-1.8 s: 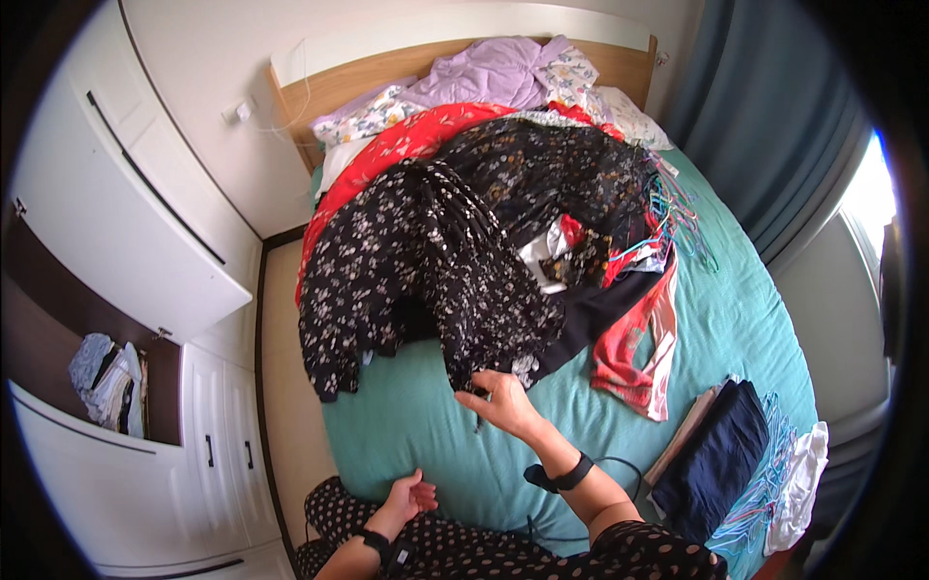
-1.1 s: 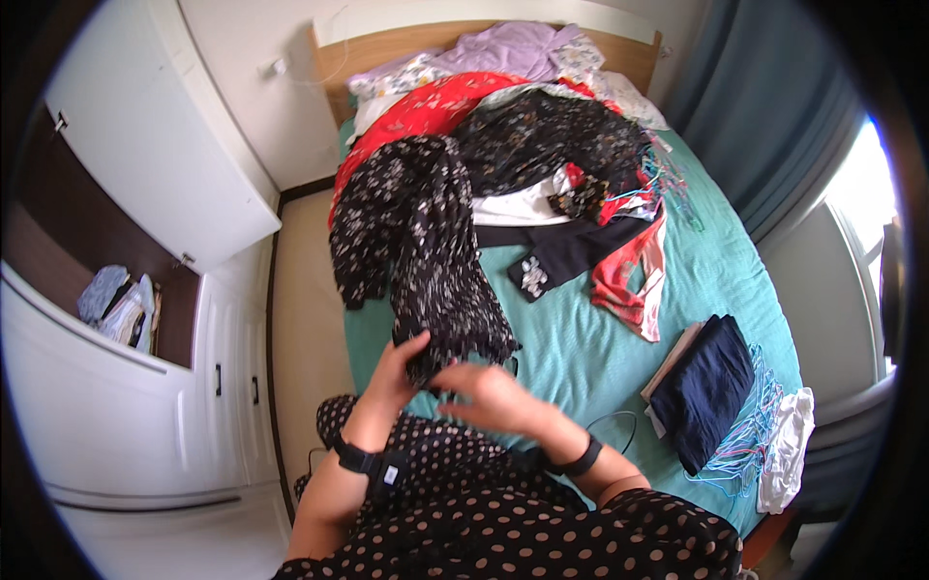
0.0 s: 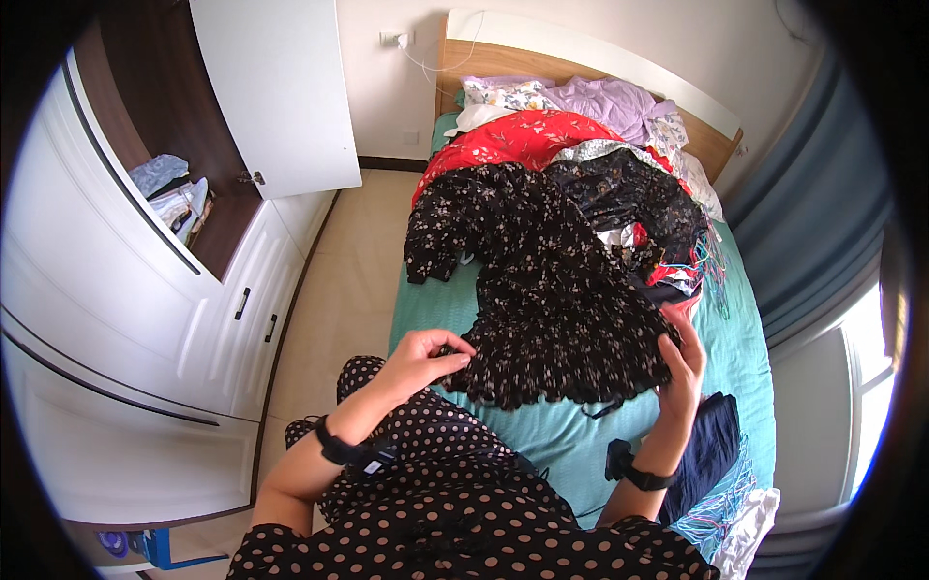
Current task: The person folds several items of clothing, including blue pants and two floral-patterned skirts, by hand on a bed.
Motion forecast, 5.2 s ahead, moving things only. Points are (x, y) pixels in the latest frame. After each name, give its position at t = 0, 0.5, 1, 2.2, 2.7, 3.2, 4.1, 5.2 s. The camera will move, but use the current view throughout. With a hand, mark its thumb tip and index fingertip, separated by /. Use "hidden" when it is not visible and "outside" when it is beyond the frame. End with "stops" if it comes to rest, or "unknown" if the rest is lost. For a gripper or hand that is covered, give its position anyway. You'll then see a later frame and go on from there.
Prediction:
black dress with pale pink flowers: (537, 283) (525, 313) (483, 290) (362, 126) (341, 86) (474, 119) outside (545, 266)
left hand: (466, 358)/(472, 344) (403, 348)/(428, 336) (441, 358)/(430, 356) (215, 38)/(225, 28) unknown
right hand: (662, 336)/(669, 306) (672, 371)/(668, 327) (555, 338)/(554, 342) outside unknown

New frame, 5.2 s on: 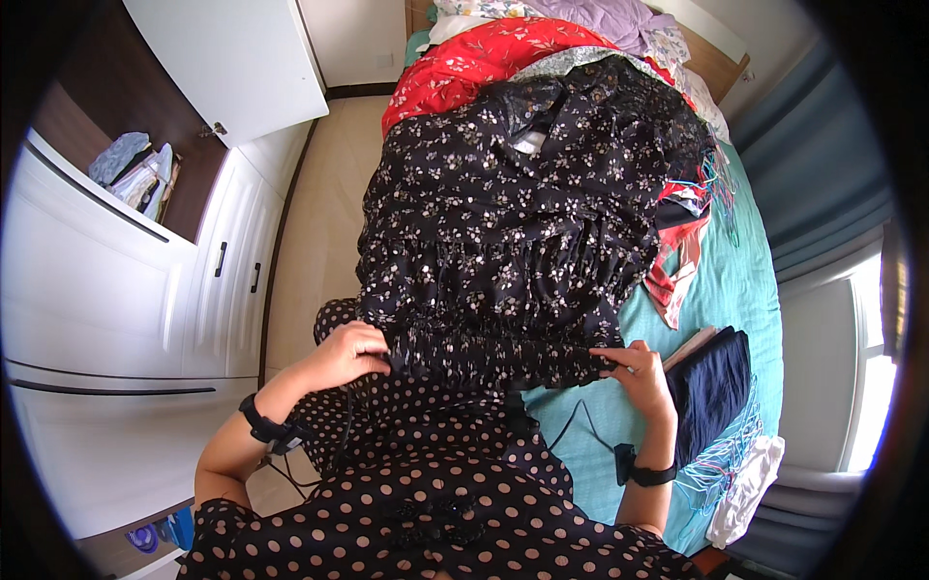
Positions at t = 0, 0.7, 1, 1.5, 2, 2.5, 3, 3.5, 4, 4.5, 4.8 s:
black dress with pale pink flowers: (508, 239) (511, 205) (513, 208) (514, 202) (537, 62) (560, 85) (572, 194) (516, 292) (515, 285) (514, 278) (510, 276)
left hand: (389, 365)/(384, 353) (434, 326)/(459, 268) (420, 289)/(437, 263) (345, 203)/(382, 196) outside unknown
right hand: (608, 367)/(597, 349) (552, 311)/(557, 274) (569, 315)/(560, 278) (663, 247)/(654, 214) (812, 64)/(807, 40) unknown

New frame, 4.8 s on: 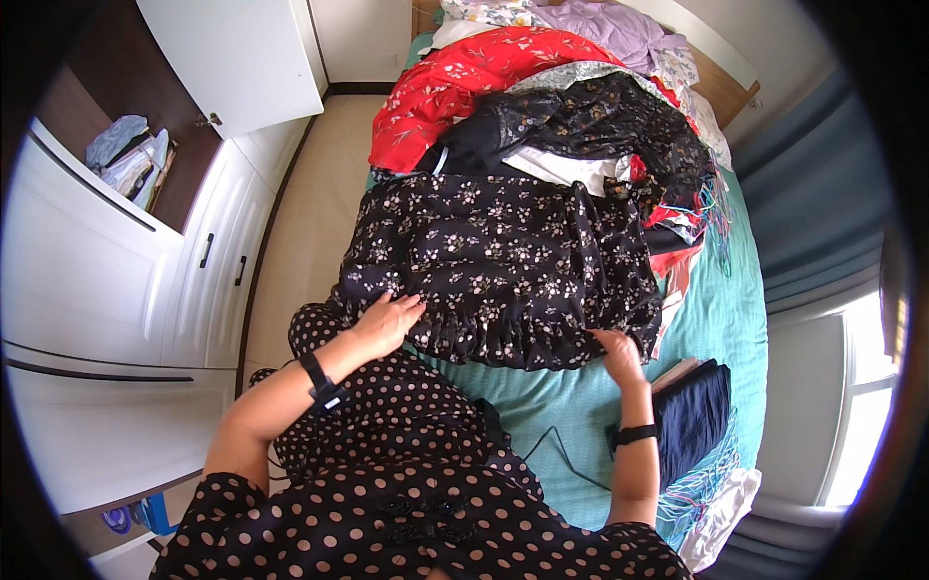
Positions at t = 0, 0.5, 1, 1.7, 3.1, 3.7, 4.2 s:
black dress with pale pink flowers: (496, 270) (496, 272) (494, 261) (503, 260) (436, 264) (422, 257) (480, 254)
left hand: (397, 315)/(421, 299) (374, 281)/(390, 279) (376, 237)/(366, 229) (435, 288)/(451, 257) (326, 269)/(326, 260) (290, 226)/(312, 218) (454, 283)/(481, 269)
right hand: (609, 345)/(590, 328) (620, 282)/(606, 265) (587, 265)/(601, 240) (633, 289)/(624, 294) (518, 273)/(521, 233) (521, 274)/(524, 235) (545, 259)/(542, 248)

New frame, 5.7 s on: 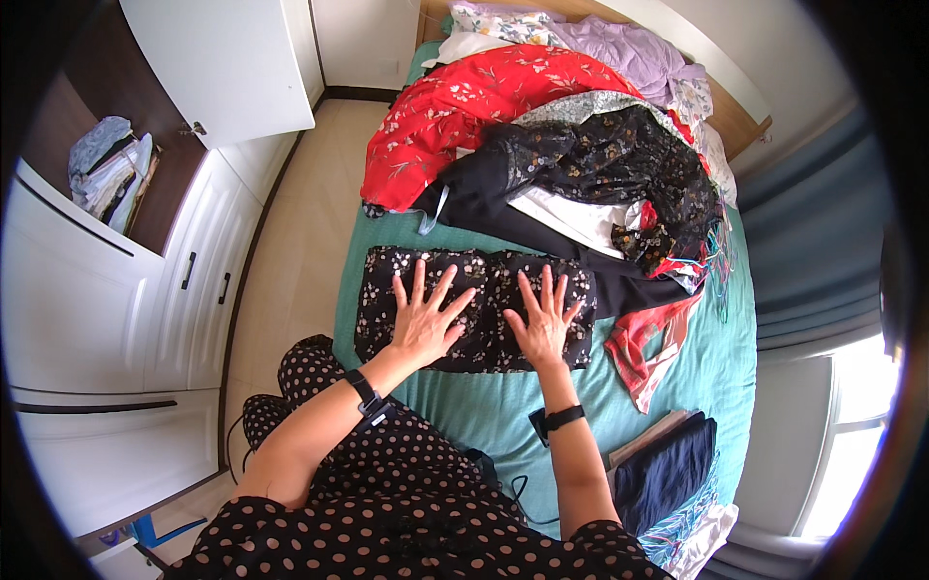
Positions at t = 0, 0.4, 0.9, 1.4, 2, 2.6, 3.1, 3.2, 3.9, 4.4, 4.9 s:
black dress with pale pink flowers: (479, 309) (475, 308) (479, 309) (417, 307) (425, 316) (422, 307) (422, 309) (424, 311) (418, 285) (420, 286) (423, 293)
left hand: (460, 324)/(474, 288) (440, 325)/(446, 287) (440, 341)/(453, 317) (361, 279)/(384, 281) (382, 316)/(380, 297) (423, 247)/(418, 238) (441, 260)/(441, 247) (445, 254)/(449, 234) (421, 311)/(423, 306) (419, 295)/(411, 279) (365, 301)/(364, 303)
right hand: (506, 308)/(522, 273) (530, 305)/(540, 278) (579, 317)/(581, 301) (419, 370)/(412, 338) (506, 341)/(519, 322) (489, 253)/(477, 248) (451, 313)/(449, 287) (460, 314)/(466, 293) (423, 302)/(432, 310) (426, 318)/(421, 297) (403, 371)/(396, 300)

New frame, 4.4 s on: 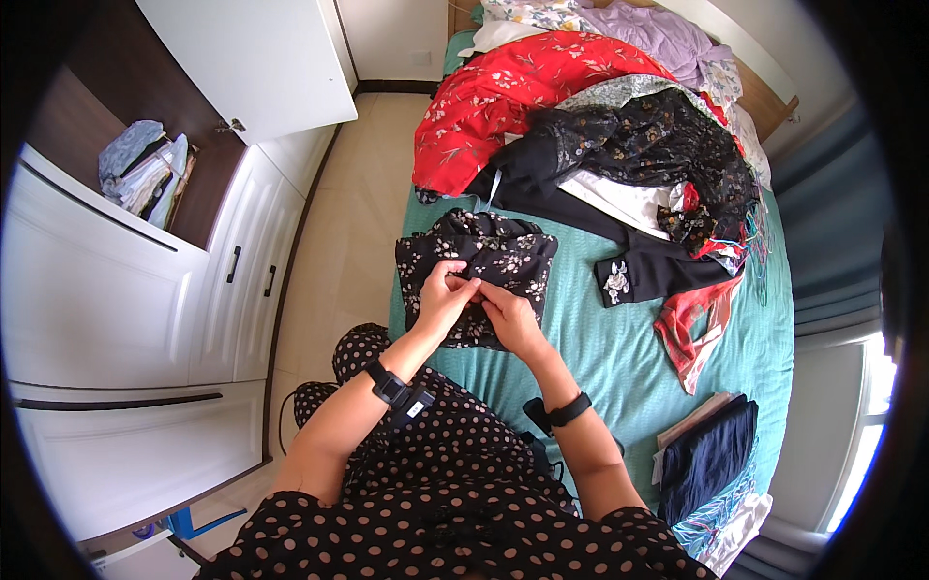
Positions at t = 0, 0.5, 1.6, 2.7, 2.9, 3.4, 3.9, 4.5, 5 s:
black dress with pale pink flowers: (476, 268) (477, 276) (533, 299) (569, 311) (644, 356) (754, 448) (720, 457) (729, 457) (729, 457)
left hand: (476, 277)/(466, 262) (419, 286)/(417, 288) (425, 267)/(423, 255) (434, 287)/(430, 260) (414, 312)/(408, 284) (405, 310)/(400, 284) stops
right hand: (484, 300)/(478, 279) (459, 354)/(452, 283) (575, 300)/(561, 300) (600, 321)/(589, 316) (668, 367)/(661, 361) (761, 480)/(761, 472) (725, 482)/(725, 477) (731, 424)/(753, 420) (729, 418)/(746, 413)

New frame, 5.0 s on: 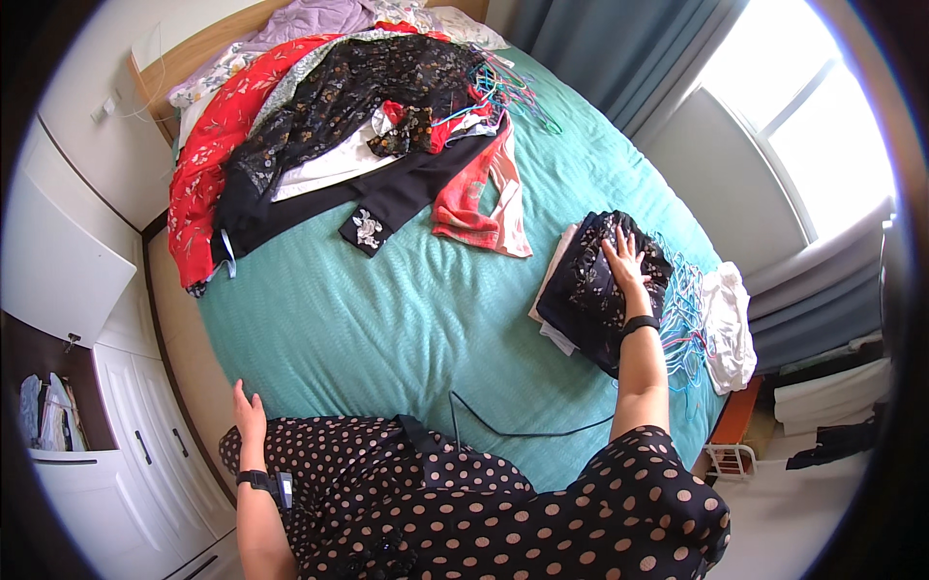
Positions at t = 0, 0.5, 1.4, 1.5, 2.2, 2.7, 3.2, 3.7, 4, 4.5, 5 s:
sheer black dress with gold flowers: (370, 87) (370, 87) (370, 87) (370, 87) (356, 82) (348, 98) (383, 114) (372, 108) (366, 88) (282, 125) (239, 266)
pale green hanger: hidden hidden hidden hidden (470, 75) (487, 66) (505, 124) (512, 108) (511, 39) outside (310, 190)
left hand: (253, 392)/(238, 377) (257, 390)/(241, 374) (277, 389)/(246, 373) (277, 388)/(246, 373) (274, 383)/(243, 371) (275, 379)/(244, 367) (273, 383)/(242, 370) (273, 381)/(242, 369) (272, 376)/(241, 365) (229, 354)/(199, 340) (170, 324)/(109, 305)
right hand: (602, 239)/(618, 222) (573, 262)/(587, 242) (447, 141)/(449, 134) (448, 140)/(452, 133) (458, 114)/(454, 112) (479, 154)/(476, 147) (503, 187)/(512, 173) (521, 139)/(513, 139) (509, 111)/(505, 108) (578, 125)/(562, 110) (475, 282)/(465, 278)

